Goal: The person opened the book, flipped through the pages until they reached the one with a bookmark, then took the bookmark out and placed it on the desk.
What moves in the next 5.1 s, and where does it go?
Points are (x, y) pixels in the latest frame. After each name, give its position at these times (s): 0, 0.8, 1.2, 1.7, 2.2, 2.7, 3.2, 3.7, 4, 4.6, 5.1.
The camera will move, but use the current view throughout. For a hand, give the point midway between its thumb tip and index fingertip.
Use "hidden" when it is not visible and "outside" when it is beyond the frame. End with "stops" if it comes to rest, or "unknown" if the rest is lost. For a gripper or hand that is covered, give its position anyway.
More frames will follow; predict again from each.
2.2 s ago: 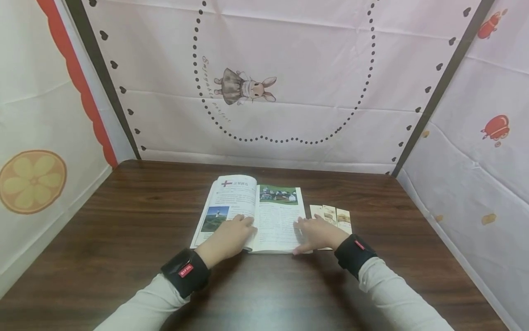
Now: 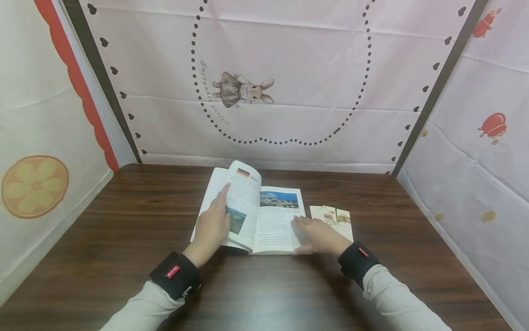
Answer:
left hand: (220, 200) (239, 230) (246, 232) (255, 238) (248, 232) (236, 217) (222, 207) (241, 229) (245, 229) (254, 234) (251, 232)
right hand: (282, 235) (282, 237) (290, 230) (282, 213) (280, 202) (282, 235) (282, 235) (282, 235) (284, 241) (280, 223) (268, 215)

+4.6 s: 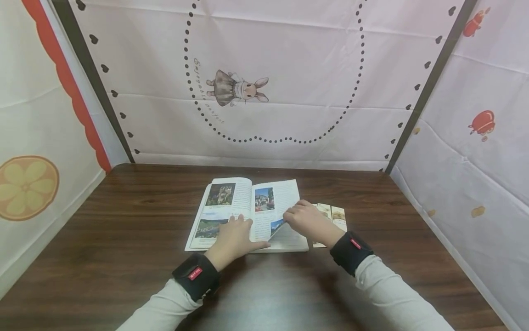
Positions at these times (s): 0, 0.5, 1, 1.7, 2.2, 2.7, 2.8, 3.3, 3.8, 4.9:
cream bookmark with dark floral print: hidden hidden (256, 224) (256, 224) (256, 224) (255, 221) (255, 221) (325, 223) (344, 229) (343, 221)
left hand: (250, 233) (247, 231) (238, 220) (212, 215) (225, 226) (239, 230) (241, 232) (241, 234) stops
right hand: (276, 222) (264, 213) (277, 217) (280, 237) (266, 229) (245, 225) (247, 225) (314, 229) (339, 234) (284, 236)

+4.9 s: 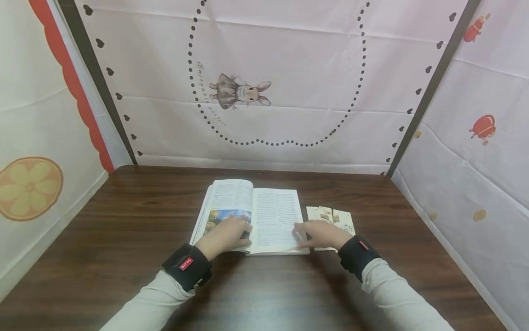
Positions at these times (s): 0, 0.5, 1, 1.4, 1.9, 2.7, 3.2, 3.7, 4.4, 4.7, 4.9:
left hand: (241, 239) (253, 239) (243, 225) (222, 202) (236, 234) (249, 241) (250, 239) (238, 223) (214, 211) (235, 228) (237, 235)
right hand: (285, 238) (278, 217) (283, 210) (277, 238) (278, 235) (282, 220) (275, 213) (278, 218) (277, 240) (279, 239) (281, 237)

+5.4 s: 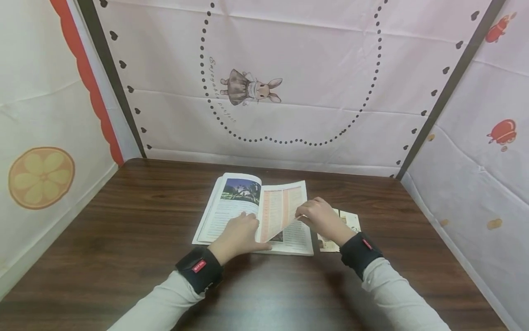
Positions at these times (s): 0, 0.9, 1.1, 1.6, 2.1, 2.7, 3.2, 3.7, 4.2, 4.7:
left hand: (253, 239) (252, 227) (250, 225) (227, 198) unknown
right hand: (287, 220) (283, 204) (286, 207) (285, 238) (285, 238) (291, 232) (286, 216) (281, 213) (282, 215) (283, 239)

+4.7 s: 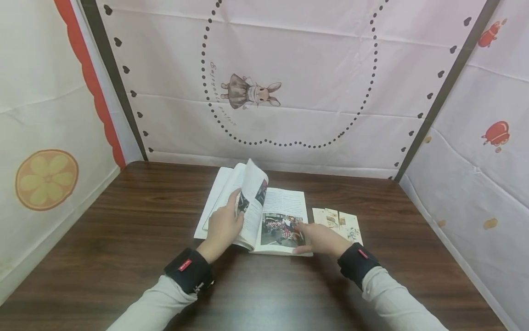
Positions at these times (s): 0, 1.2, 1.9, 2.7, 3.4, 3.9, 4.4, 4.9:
left hand: (232, 201) (258, 237) (257, 236) (254, 228) (230, 200) (238, 209) (241, 222) (243, 224)
right hand: (282, 239) (287, 239) (285, 221) (282, 235) (284, 238) (285, 238) (271, 224) (258, 218)

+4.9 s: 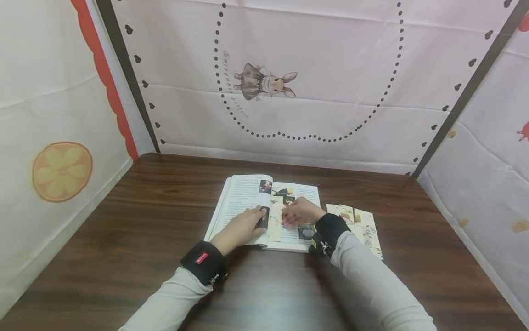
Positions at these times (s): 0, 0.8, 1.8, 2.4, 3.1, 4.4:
cream bookmark with branch print: (275, 219) (312, 218) (355, 227) (358, 220) stops
right hand: (271, 214) (308, 217) (350, 226) (299, 221) (297, 233) (297, 235)

